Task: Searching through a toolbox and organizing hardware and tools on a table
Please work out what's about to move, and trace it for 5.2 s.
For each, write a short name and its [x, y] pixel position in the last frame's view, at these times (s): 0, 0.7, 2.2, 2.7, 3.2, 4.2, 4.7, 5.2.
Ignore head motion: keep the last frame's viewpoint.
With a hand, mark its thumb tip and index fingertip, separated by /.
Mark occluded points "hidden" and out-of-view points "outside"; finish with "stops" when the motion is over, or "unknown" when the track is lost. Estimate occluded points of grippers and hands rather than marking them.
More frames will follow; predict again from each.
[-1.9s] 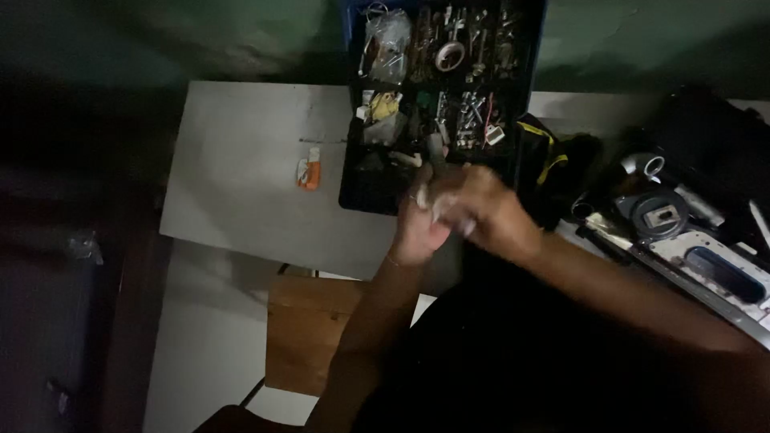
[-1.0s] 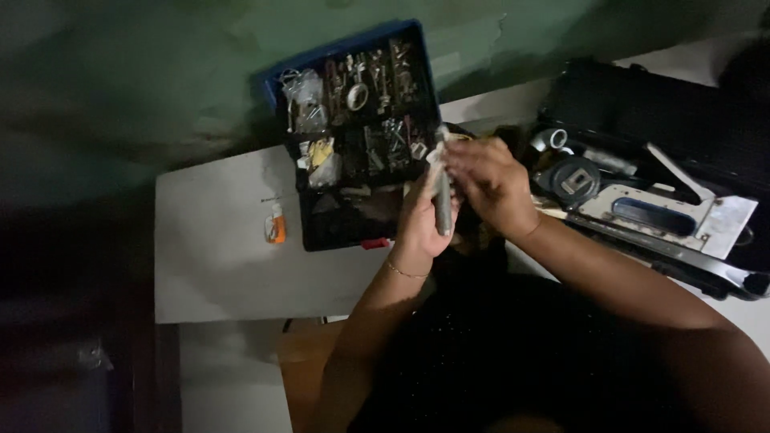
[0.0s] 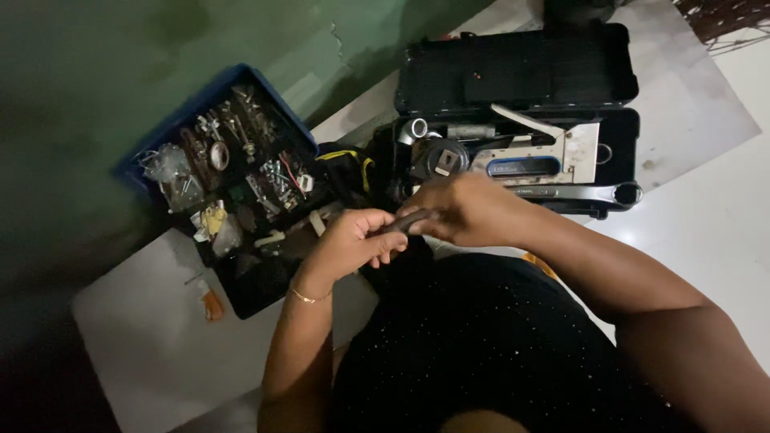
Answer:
long gray metal tool: [411, 220] [518, 133] [471, 128] [457, 144] stops
left hand: [406, 239]/[404, 234] [468, 117]/[493, 102] [444, 155]/[435, 132] [291, 249]/[290, 236] [236, 294]/[231, 285] [262, 258]/[254, 260] [259, 260]/[263, 265] [279, 256]/[272, 262]
right hand: [413, 230]/[404, 217] [565, 141]/[561, 120] [491, 133]/[504, 118] [518, 117]/[528, 108] unknown

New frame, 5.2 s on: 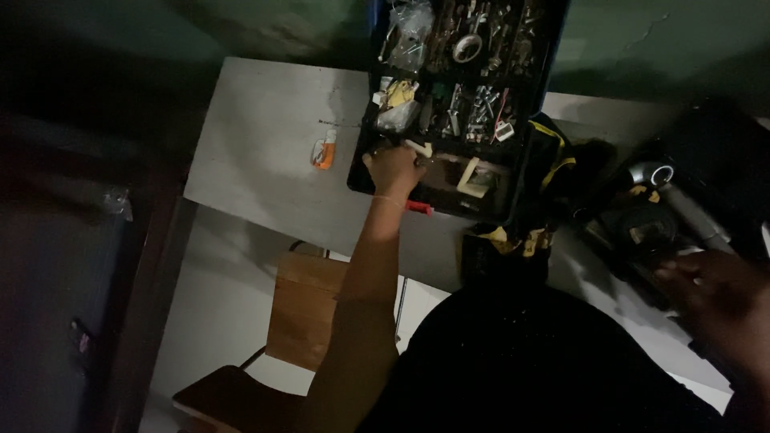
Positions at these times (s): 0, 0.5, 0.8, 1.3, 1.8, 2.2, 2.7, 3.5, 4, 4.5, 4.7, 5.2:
crumpled white tissue: hidden [603, 245] [558, 206] [575, 238] [551, 259] [531, 233] [501, 243] [439, 207] [440, 202] [431, 202] [427, 202] [425, 204]
small metal fitting: hidden [474, 170] [519, 192] [539, 236] [521, 242] [497, 225] [481, 236] hidden hidden hidden hidden hidden
left hand: [425, 169]/[412, 168] [472, 179]/[485, 182] [514, 208]/[527, 218] [531, 251]/[538, 239] [515, 258]/[514, 238] [491, 223]/[492, 208] [478, 243]/[473, 216] [385, 161]/[378, 162] [395, 173]/[383, 164] [395, 181]/[377, 165] [393, 173]/[375, 158] [390, 169]/[383, 164]
right hand: [666, 273]/[668, 267] [598, 227]/[592, 214] [553, 200]/[552, 173] [542, 229]/[548, 222] [534, 244]/[528, 236] [507, 231]/[505, 219] [488, 248]/[471, 224] [437, 183]/[439, 194] [427, 193]/[439, 202] [392, 193]/[413, 198] [409, 194]/[415, 195] [467, 220]/[470, 219]

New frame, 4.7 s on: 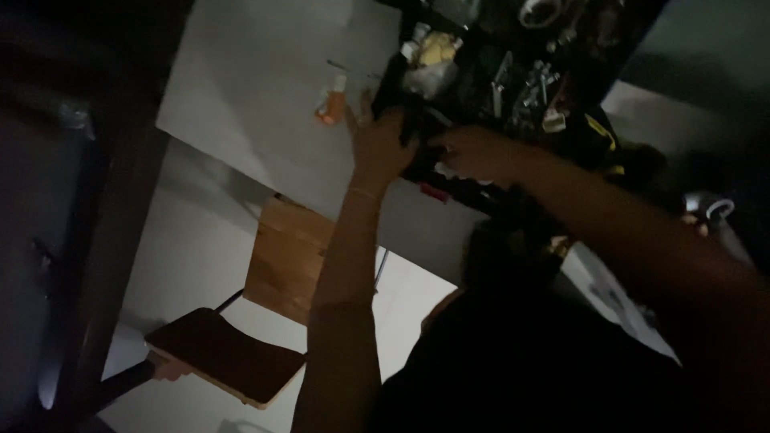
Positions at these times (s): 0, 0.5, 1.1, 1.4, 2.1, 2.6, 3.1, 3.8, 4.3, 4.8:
crumpled white tissue: [452, 171] [450, 173] [446, 176] [442, 168] [449, 167] [451, 166] [452, 165] [531, 146] [559, 157] [560, 165]
left hand: [422, 134]/[403, 111] [420, 128]/[411, 119] [425, 152]/[421, 137] [429, 161]/[419, 143] [397, 151]/[405, 135] [402, 155]/[397, 145] [383, 152]/[385, 145] [377, 149]/[385, 159] [393, 145]/[396, 153] [411, 149]/[412, 159]
right hand: [434, 160]/[439, 161] [494, 198]/[497, 197] [442, 175]/[440, 155] [447, 168]/[444, 148] [447, 168]/[466, 178] [451, 173]/[459, 169] [453, 163]/[450, 165] [504, 129]/[502, 122] [535, 135]/[528, 160] [537, 144]/[528, 145]

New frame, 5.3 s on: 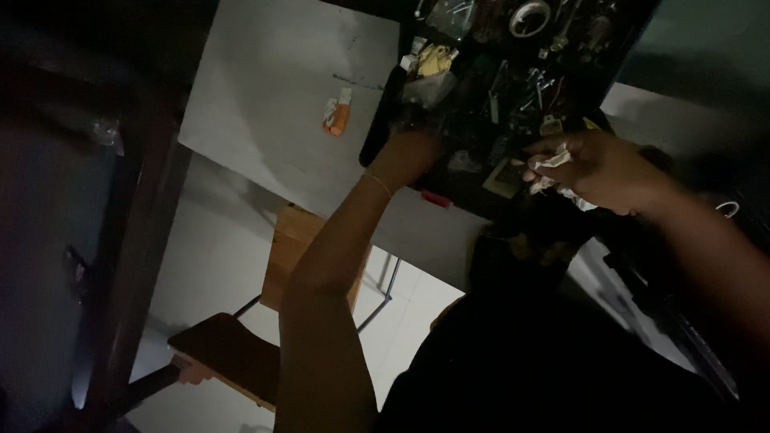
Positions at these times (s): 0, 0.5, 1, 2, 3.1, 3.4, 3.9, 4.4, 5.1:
crumpled white tissue: [553, 174] [490, 183] [465, 182] [550, 177] [621, 241] [637, 233] [592, 199] [556, 172] [554, 180]
thin silver screw: hidden [390, 123] [385, 139] [527, 166] [542, 114] hidden hidden hidden hidden
left hand: [421, 155]/[424, 164] [389, 131]/[386, 110] [384, 142]/[382, 122] [520, 168]/[517, 146] [537, 128]/[532, 118] [528, 125]/[544, 120] [508, 116]/[526, 93] [518, 122]/[533, 100] [488, 126]/[477, 112]
right hand: [535, 159]/[525, 158] [473, 186]/[478, 187] [481, 197]/[481, 179] [554, 172]/[549, 156] [619, 207]/[610, 200] [625, 200]/[610, 189] [563, 142]/[577, 130] [571, 133]/[571, 135] [568, 149]/[575, 151]

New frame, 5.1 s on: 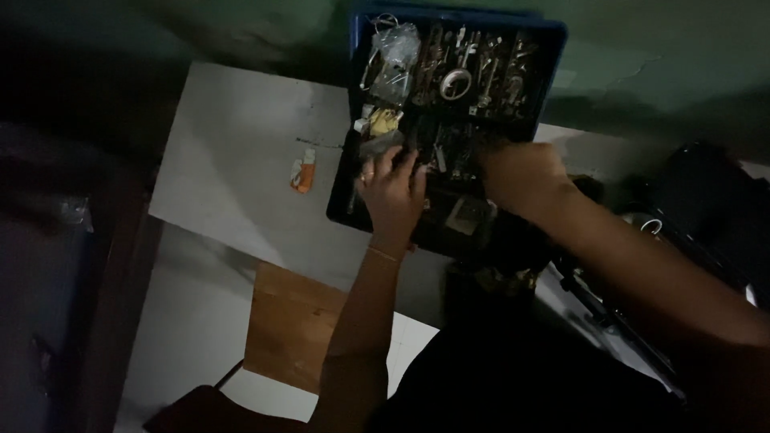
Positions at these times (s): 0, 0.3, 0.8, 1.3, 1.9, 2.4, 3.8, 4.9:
crumpled white tissue: [492, 207] [501, 212] [522, 213] [576, 240] [587, 276] [597, 286] [514, 249] hidden
silver bolt: hidden hidden hidden hidden hidden hidden [467, 202] [445, 151]
cream plastic bracket: [462, 215] [462, 215] [458, 220] [424, 201] hidden hidden hidden [435, 225]
left hand: [426, 167]/[416, 157] [427, 173]/[422, 162] [455, 215]/[443, 224] [430, 195]/[413, 214] [464, 231]/[473, 219] [454, 224]/[470, 214] [464, 195]/[469, 197] [437, 173]/[431, 164]
right hand: [498, 179]/[504, 180] [500, 172]/[512, 181] [508, 183]/[491, 172] [551, 207]/[540, 194] [579, 254]/[559, 225] [582, 267]/[563, 237] [500, 211]/[486, 194] [444, 167]/[473, 163]

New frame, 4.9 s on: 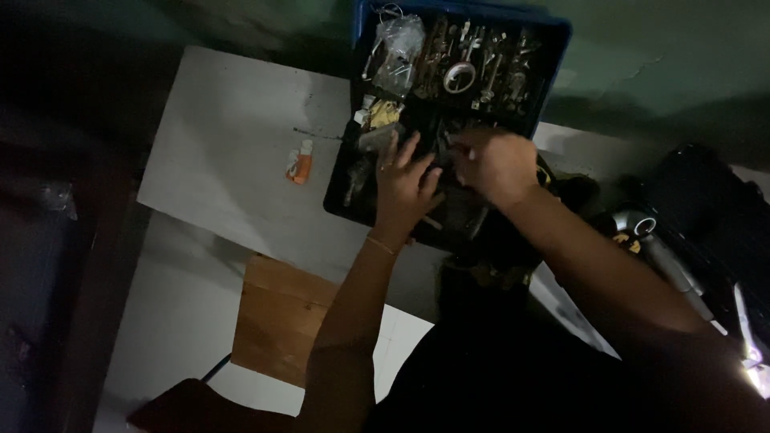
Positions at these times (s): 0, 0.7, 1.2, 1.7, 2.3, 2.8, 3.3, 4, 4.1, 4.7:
crumpled white tissue: hidden [551, 231] [571, 249] [565, 251] [544, 249] outside [722, 332] [602, 295] [560, 271] [506, 256]
short metal socket tube: hidden hidden hidden [473, 209] [504, 216] outside [739, 276] [706, 287] stops
small silver screw: hidden hidden hidden hidden hidden hidden hidden [484, 213] [497, 226] [478, 217]
left hand: [438, 165]/[432, 156] [464, 156]/[456, 155] [482, 221]/[465, 226] [471, 223]/[466, 207] [473, 210]/[473, 195] [469, 205]/[461, 208] [463, 208]/[462, 206] [475, 219]/[479, 217] [486, 232]/[488, 224] [470, 213]/[469, 202]
right hand: [446, 159]/[476, 156] [540, 206]/[542, 200] [549, 210]/[547, 218] [544, 216]/[539, 215] [525, 208]/[523, 193] outside [740, 291]/[758, 290] [608, 260]/[606, 256] [545, 245]/[550, 238] [478, 233]/[496, 231]

